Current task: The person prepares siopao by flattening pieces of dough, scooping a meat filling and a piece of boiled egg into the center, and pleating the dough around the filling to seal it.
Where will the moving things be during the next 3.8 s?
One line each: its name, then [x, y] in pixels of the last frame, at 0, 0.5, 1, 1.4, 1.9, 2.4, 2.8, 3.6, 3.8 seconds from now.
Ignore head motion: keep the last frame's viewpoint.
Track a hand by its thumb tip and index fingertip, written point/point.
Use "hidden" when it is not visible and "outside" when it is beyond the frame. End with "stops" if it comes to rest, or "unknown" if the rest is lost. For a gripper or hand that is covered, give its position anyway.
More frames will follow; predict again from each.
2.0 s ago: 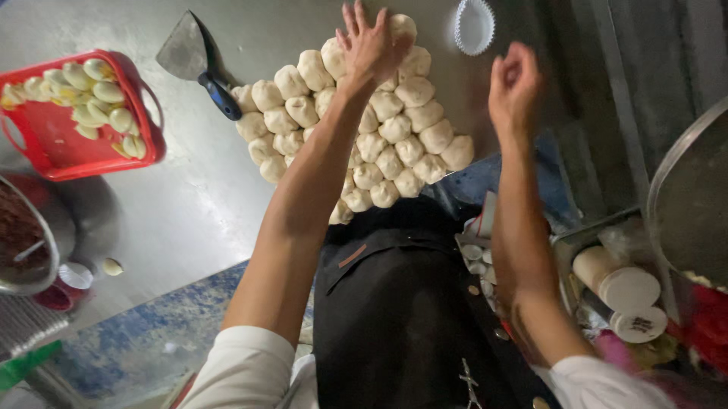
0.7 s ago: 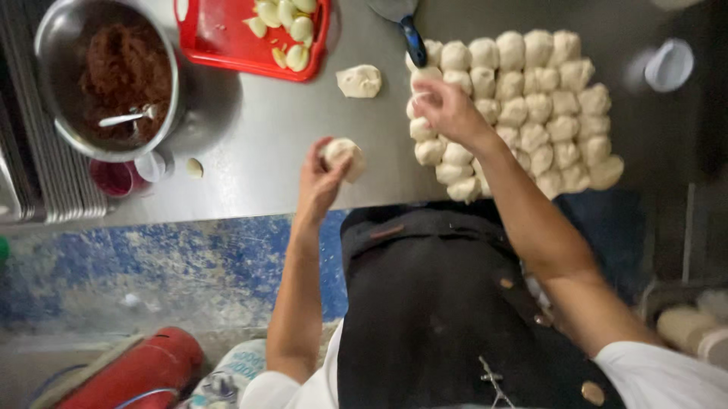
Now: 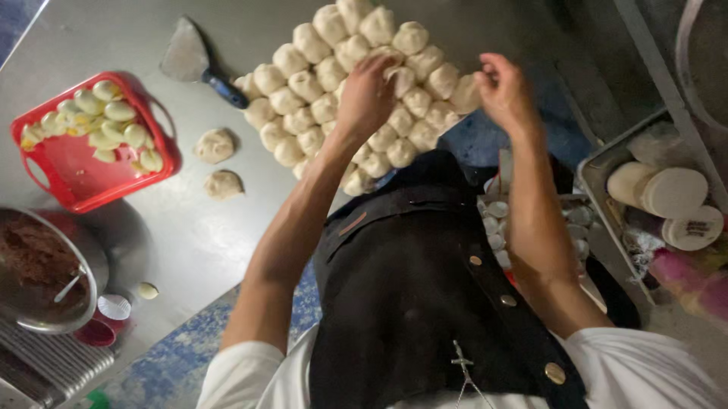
pair of dough balls: hidden [409, 26] [227, 101] [217, 169] stops
dough ball: [466, 93] [441, 70] [456, 65] [231, 229] [229, 214] [227, 201] stops
dough ball: hidden hidden hidden hidden hidden [418, 6] [295, 135] [131, 205] [129, 186]
pair of dough balls: hidden hidden hidden hidden hidden hidden hidden [368, 35] [282, 189]
left hand: [395, 77]/[395, 60] [420, 63]/[437, 43] [200, 104]/[197, 99] [213, 224]/[207, 211] [267, 144]/[249, 126] [375, 123]/[375, 108] [298, 127]/[303, 117] [168, 187]/[130, 184] [180, 178]/[170, 168]
right hand: [479, 76]/[483, 58] [431, 79]/[443, 56] [419, 66]/[440, 33] [270, 172]/[266, 135] [379, 101]/[369, 81] [415, 1]/outside [329, 43]/[324, 13] [359, 24]/outside [272, 181]/[269, 156]

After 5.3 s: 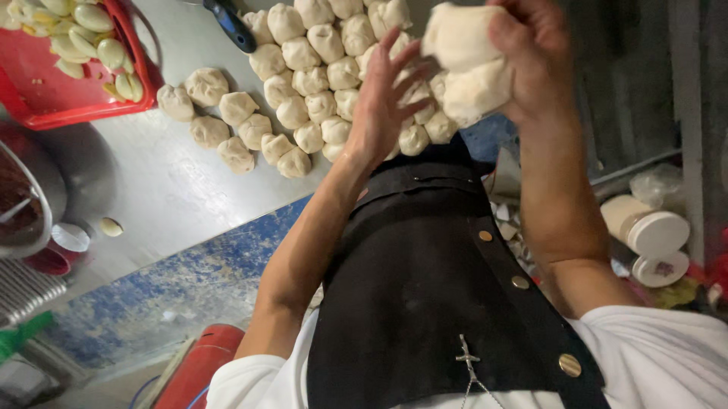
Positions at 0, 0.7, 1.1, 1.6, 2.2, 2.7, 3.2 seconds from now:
pair of dough balls: [469, 62] [266, 145] [140, 190] [154, 105] [125, 120] [134, 125] [104, 142]
pair of dough balls: hidden [444, 85] [458, 31] [231, 152] [239, 162] [226, 168] [226, 168]
pair of dough balls: hidden hidden hidden hidden hidden [414, 92] [391, 102]
left hand: [377, 55]/[395, 29] [316, 147]/[261, 127] [206, 170]/[165, 154] [181, 105]/[147, 95] [149, 119]/[131, 110] [172, 119]/[119, 117] [355, 110]/[355, 76]
right hand: [490, 26]/[481, 20] [447, 65]/[459, 54] [457, 52]/[476, 31] [222, 132]/[239, 119] [260, 172]/[258, 141] [397, 80]/[416, 68] [366, 103]/[367, 85]

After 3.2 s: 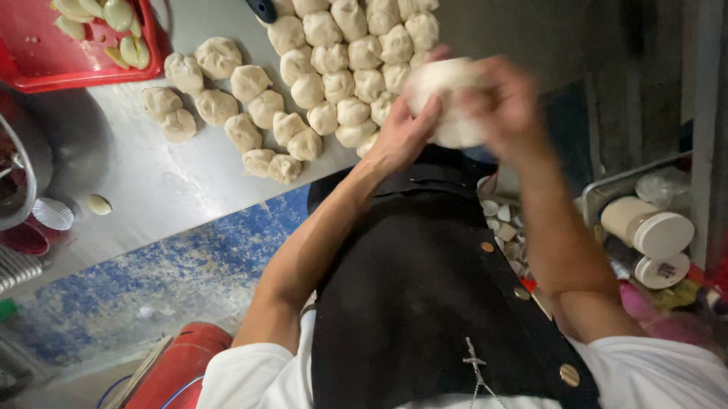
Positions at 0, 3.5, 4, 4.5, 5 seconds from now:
pair of dough balls: [449, 102] [136, 119] stops
pair of dough balls: hidden [44, 80] [36, 102] stops
pair of dough balls: hidden hidden outside outside [49, 111]
left hand: [435, 101]/[438, 66] [148, 73]/[99, 46] outside [143, 14]/outside [105, 120]/[57, 91]

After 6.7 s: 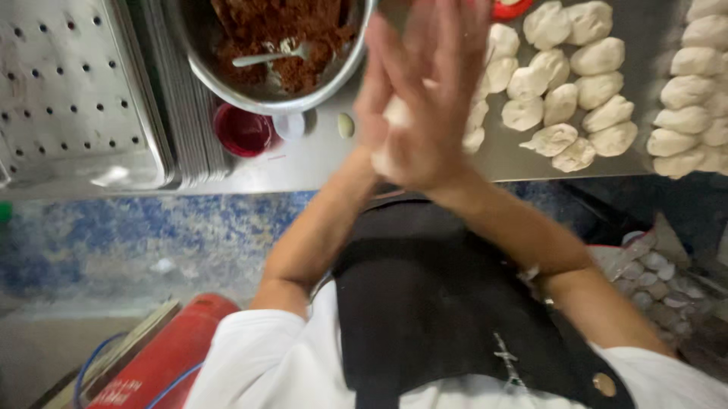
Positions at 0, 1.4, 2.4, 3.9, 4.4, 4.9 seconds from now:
dough piece for bun wrapper: [396, 123] [360, 164] [315, 155] [297, 72] [288, 77] [291, 79]
metal spoon: [273, 56] [286, 58] [337, 43] [323, 54] [327, 58] [330, 45]
left hand: [341, 46]/outside [351, 159]/[353, 154] [303, 148]/[315, 141] [287, 67]/[286, 50] [292, 73]/[274, 58] [296, 77]/[281, 60]
right hand: [376, 107]/[400, 46] [305, 61]/[301, 45] [365, 56]/[364, 50] [360, 88]/[344, 61] [362, 95]/[345, 67] [362, 80]/[345, 54]

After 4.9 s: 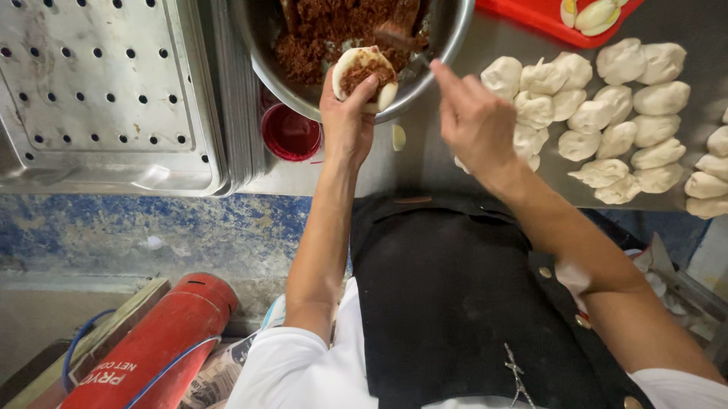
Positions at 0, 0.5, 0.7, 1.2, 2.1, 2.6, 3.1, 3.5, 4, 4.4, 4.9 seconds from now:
dough piece for bun wrapper: [365, 80] [375, 76] [377, 84] [373, 92] [367, 73] [370, 80] [363, 78] [360, 75] [364, 77] [404, 97] [391, 192]
metal spoon: [416, 51] [414, 65] [423, 62] [426, 52] [426, 81] [428, 58] [406, 72] [407, 73] [406, 68] [432, 66] [465, 65]
left hand: [373, 79]/[358, 57] [362, 73]/[366, 52] [369, 76]/[374, 55] [361, 84]/[371, 64] [375, 86]/[358, 55] [352, 81]/[359, 56] [364, 75]/[355, 55] [360, 76]/[350, 54] [354, 70]/[357, 54] [368, 91]/[388, 67] [357, 221]/[374, 153]
right hand: [444, 94]/[434, 64] [447, 107]/[437, 78] [455, 96]/[445, 73] [451, 95]/[440, 74] [459, 121]/[450, 93] [458, 95]/[446, 77] [443, 112]/[432, 85] [439, 118]/[429, 85] [438, 105]/[427, 79] unknown

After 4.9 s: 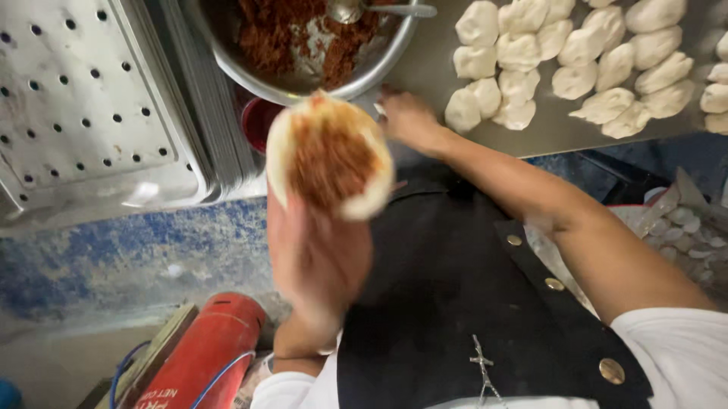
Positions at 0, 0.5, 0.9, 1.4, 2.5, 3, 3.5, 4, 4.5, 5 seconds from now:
dough piece for bun wrapper: [331, 157] [395, 83] [381, 86] [388, 99] [385, 67] [409, 91] [418, 93] [420, 109] [417, 77] [417, 75]
boiled egg wedge: [380, 109] [429, 68] [382, 88] [383, 101] [385, 74] [403, 99] [418, 94] hidden hidden hidden
left hand: [292, 191]/[312, 122] [374, 84]/[385, 52] [393, 94]/[382, 60] [398, 103]/[392, 68] [393, 85]/[369, 55] [403, 109]/[400, 65] [419, 98]/[422, 64] [426, 112]/[435, 76] [411, 85]/[406, 42] [395, 84]/[398, 47]
right hand: [381, 114]/[385, 91] [432, 76]/[430, 52] [408, 102]/[399, 81] [409, 107]/[400, 89] [420, 83]/[424, 61] [448, 97]/[440, 55] [440, 101]/[443, 66] [432, 113]/[432, 100] [427, 94]/[436, 67] [424, 90]/[430, 70]

